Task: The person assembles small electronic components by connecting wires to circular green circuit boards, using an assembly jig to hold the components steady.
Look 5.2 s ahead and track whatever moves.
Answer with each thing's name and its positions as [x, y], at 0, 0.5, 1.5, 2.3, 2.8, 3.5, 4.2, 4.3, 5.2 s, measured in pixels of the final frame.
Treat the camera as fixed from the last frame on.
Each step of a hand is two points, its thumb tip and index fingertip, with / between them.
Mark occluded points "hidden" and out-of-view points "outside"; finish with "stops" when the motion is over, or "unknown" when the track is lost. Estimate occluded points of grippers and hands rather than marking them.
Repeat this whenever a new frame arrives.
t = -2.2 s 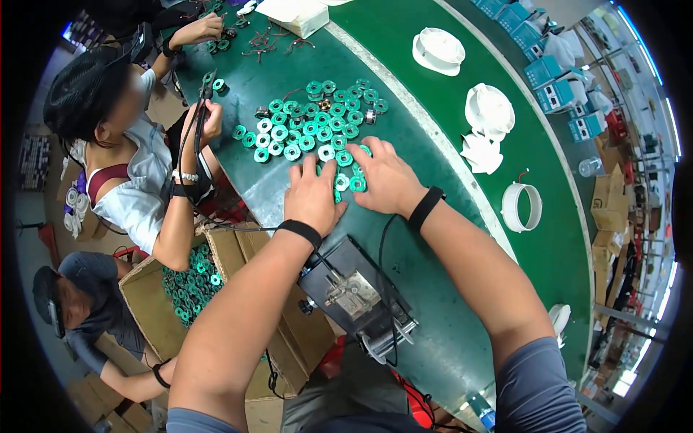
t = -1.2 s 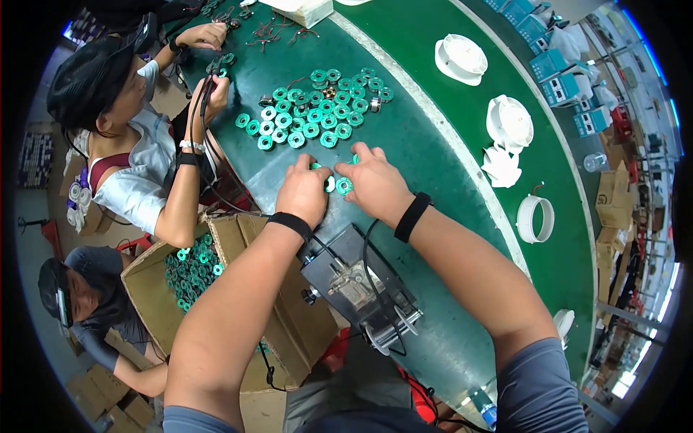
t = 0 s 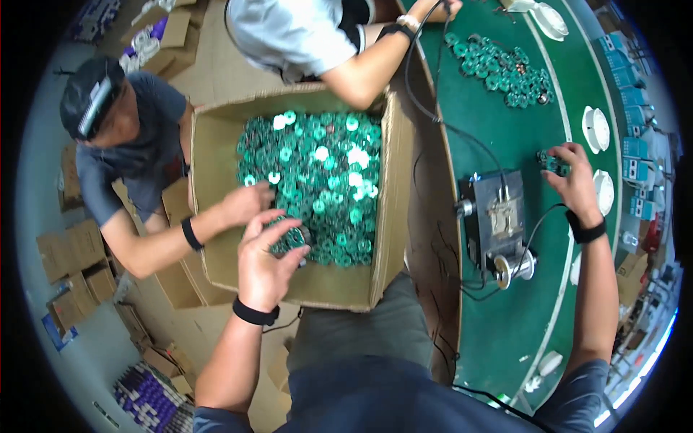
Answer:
bunch of round green circuit boards: [290, 237] [248, 287] [226, 296] [249, 232] [254, 232] hidden hidden hidden hidden
bunch of round green circuit boards: [553, 163] [391, 357] [292, 245] hidden hidden hidden hidden hidden hidden
left hand: [302, 250]/[298, 224] [256, 298]/[250, 277] [233, 308]/[226, 290] [254, 240]/[246, 225] [257, 238]/[250, 230] [244, 225]/[236, 218] [211, 269]/[208, 257] stops
right hand: [551, 177]/[553, 155] [378, 377]/[375, 346] [299, 266]/[299, 260] [322, 275]/[301, 247] [328, 280]/[315, 253] [320, 289]/[308, 266] [259, 248]/[254, 238] [258, 246]/[253, 236] [267, 256]/[262, 253]

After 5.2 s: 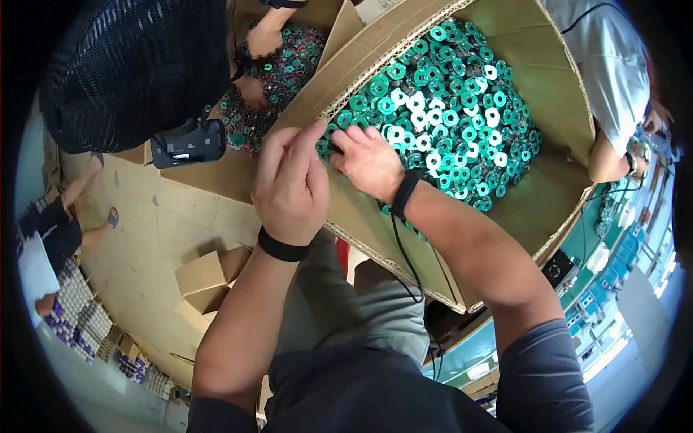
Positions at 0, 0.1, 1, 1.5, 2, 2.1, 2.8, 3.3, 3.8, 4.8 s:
left hand: [301, 152]/[318, 123] [301, 150]/[317, 122] [301, 148]/[318, 117] [303, 147]/[320, 115] [298, 154]/[308, 118] [294, 155]/[303, 118] [541, 319]/[564, 290] [593, 252]/[604, 235] [599, 195]/[608, 192] [584, 205]/[599, 188]
right hand: [344, 170]/[339, 161] [339, 170]/[332, 157] [385, 165]/[385, 160] [356, 182]/[351, 167] [359, 187]/[355, 164] [370, 199]/[369, 171] [548, 377]/[559, 366] [583, 249]/[593, 244] [589, 229]/[595, 230] [576, 246]/[590, 234]

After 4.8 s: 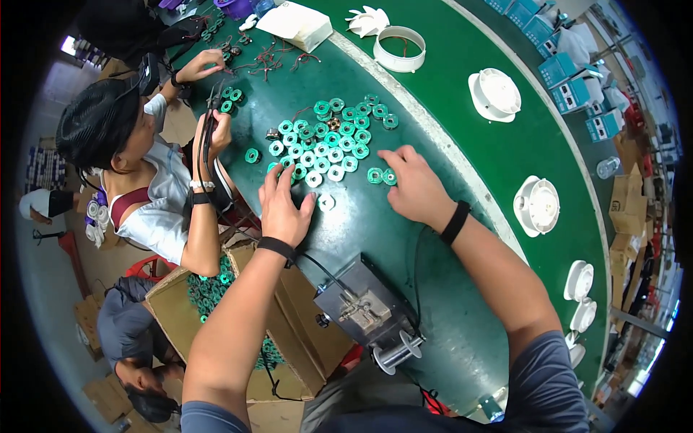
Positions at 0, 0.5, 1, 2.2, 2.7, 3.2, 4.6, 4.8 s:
bunch of round green circuit boards: [288, 170] [299, 178] [299, 191] [311, 195] [201, 266] [199, 408] [239, 249] [253, 236]
bunch of round green circuit boards: [383, 176] [362, 166] [366, 172] [380, 173] [499, 293] [251, 409] hidden hidden
left hand: [310, 198]/[289, 167] [343, 219]/[325, 174] [322, 223]/[302, 173] [313, 213]/[310, 182] [216, 281]/[196, 248] [212, 416]/[192, 396] [254, 273]/[245, 253] [267, 261]/[260, 238]
right hand: [396, 191]/[383, 158] [359, 206]/[350, 161] [365, 210]/[357, 161] [387, 185]/[374, 177] [496, 320]/[485, 294] [259, 423]/[244, 406] [288, 406]/[273, 379] [329, 402]/[318, 376]

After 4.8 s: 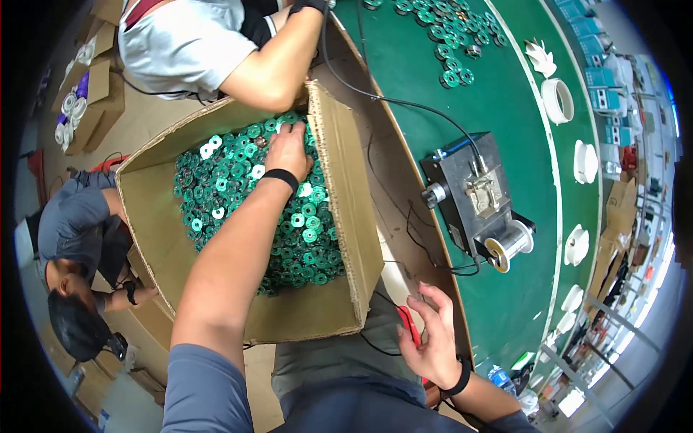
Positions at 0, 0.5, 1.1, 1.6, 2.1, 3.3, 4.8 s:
bunch of round green circuit boards: [450, 71] [450, 71] [450, 71] [450, 71] [453, 75] [456, 76] [436, 64]
left hand: [303, 157]/[301, 128] [268, 176]/[250, 134] [418, 130]/[417, 72] [421, 69]/[438, 37] [418, 74]/[441, 45] [436, 96]/[443, 50] [421, 87]/[430, 67]
right hand: [401, 331]/[406, 302] [478, 339]/[492, 311] [513, 88]/[510, 66] [467, 55]/[460, 45] [466, 64]/[469, 52] [457, 92]/[459, 52] [456, 82]/[454, 66]

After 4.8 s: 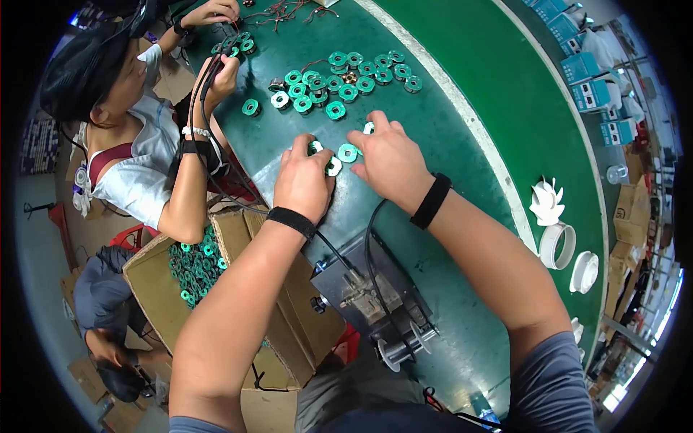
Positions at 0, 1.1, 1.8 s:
bunch of round green circuit boards: [324, 158] [226, 278] [190, 341]
bunch of round green circuit boards: [356, 145] [346, 138] [472, 182]
left hand: [325, 181]/[331, 155] [242, 298]/[233, 272] [204, 352]/[190, 334]
right hand: [364, 161]/[358, 145] [346, 169]/[341, 139] [470, 198]/[468, 168]

